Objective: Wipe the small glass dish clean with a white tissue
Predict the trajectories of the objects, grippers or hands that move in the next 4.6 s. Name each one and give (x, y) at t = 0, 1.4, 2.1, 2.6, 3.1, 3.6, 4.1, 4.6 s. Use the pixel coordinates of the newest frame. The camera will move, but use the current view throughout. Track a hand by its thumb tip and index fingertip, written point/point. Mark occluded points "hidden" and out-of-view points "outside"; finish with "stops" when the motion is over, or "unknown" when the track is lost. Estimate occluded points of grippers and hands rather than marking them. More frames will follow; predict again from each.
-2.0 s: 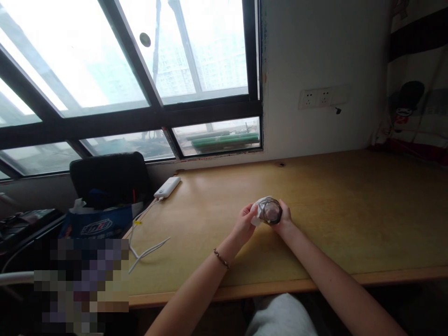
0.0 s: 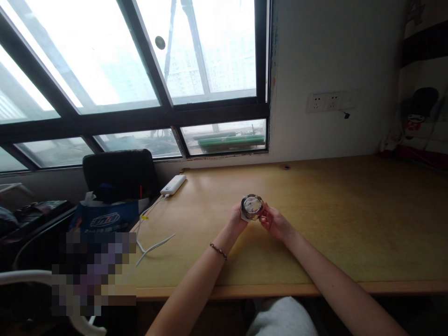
small faceted glass dish: (253, 207) (261, 202) (257, 205) (255, 214) (258, 207) (267, 199) (269, 200) (265, 207)
white tissue: hidden (252, 212) (247, 207) (255, 203) (248, 210) (257, 204) (263, 207) (257, 203)
right hand: (265, 204)/(260, 206) (272, 199)/(262, 202) (268, 202)/(263, 209) (262, 207)/(257, 217) (267, 204)/(263, 212) (278, 197)/(275, 206) (280, 197)/(277, 205) (270, 203)/(265, 206)

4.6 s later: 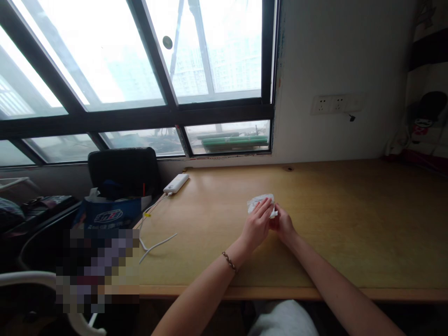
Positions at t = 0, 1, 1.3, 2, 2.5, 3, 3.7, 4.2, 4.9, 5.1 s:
white tissue: (261, 203) (260, 203) (258, 202) (269, 207) (261, 203) (259, 217) (257, 216) (257, 202) (252, 204) (250, 204)
left hand: (271, 218)/(277, 206) (265, 214)/(272, 204) (265, 214)/(272, 203) (273, 222)/(280, 210) (267, 214)/(272, 203) (255, 202)/(262, 205) (256, 203)/(260, 200) (268, 215)/(273, 209) (269, 216)/(271, 212) (265, 214)/(268, 218)
right hand: (274, 204)/(268, 207) (278, 204)/(274, 209) (277, 204)/(271, 208) (285, 203)/(282, 208) (277, 203)/(272, 208) (265, 212)/(264, 207) (263, 213)/(273, 192) (268, 213)/(269, 193) (263, 217)/(266, 197) (261, 217)/(266, 198)

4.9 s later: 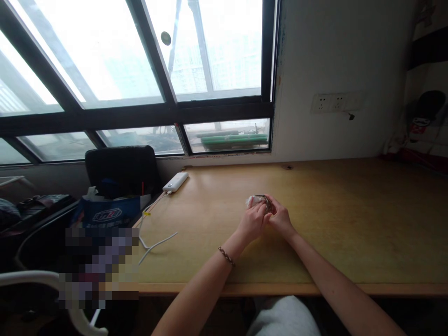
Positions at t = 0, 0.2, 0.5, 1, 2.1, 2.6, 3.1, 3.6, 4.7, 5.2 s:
small faceted glass dish: (262, 204) (261, 205) (262, 203) (267, 200) (263, 203) (261, 202) (262, 203) (259, 204) (260, 198) (310, 178)
white tissue: (252, 202) (251, 202) (252, 199) (258, 207) (258, 216) (255, 213) (258, 215) (251, 208) (253, 217) (257, 210)
left hand: (269, 214)/(271, 210) (265, 212)/(269, 216) (264, 211)/(265, 216) (257, 201)/(262, 198) (259, 204)/(261, 206) (258, 205)/(257, 205) (258, 204)/(262, 209) (249, 198)/(257, 197) (244, 197)/(260, 208) (256, 206)/(259, 202)
right hand: (263, 214)/(265, 195) (261, 215)/(266, 196) (261, 213)/(268, 194) (266, 209)/(272, 191) (264, 212)/(267, 194) (264, 214)/(259, 207) (264, 213)/(262, 206) (263, 215)/(261, 210) (266, 210)/(264, 205) (312, 185)/(311, 182)

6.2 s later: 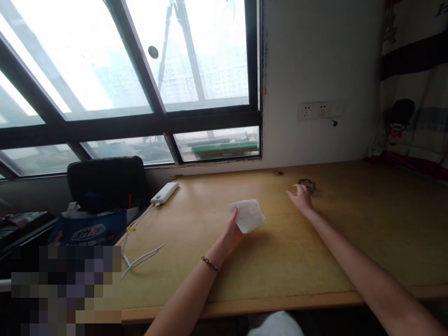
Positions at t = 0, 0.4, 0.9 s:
white tissue: (247, 216) (252, 213) (257, 214)
left hand: (238, 208)/(247, 208) (245, 210)/(244, 200) (252, 217)/(253, 217)
right hand: (288, 192)/(292, 187) (260, 216)/(264, 209) (266, 213)/(263, 210)

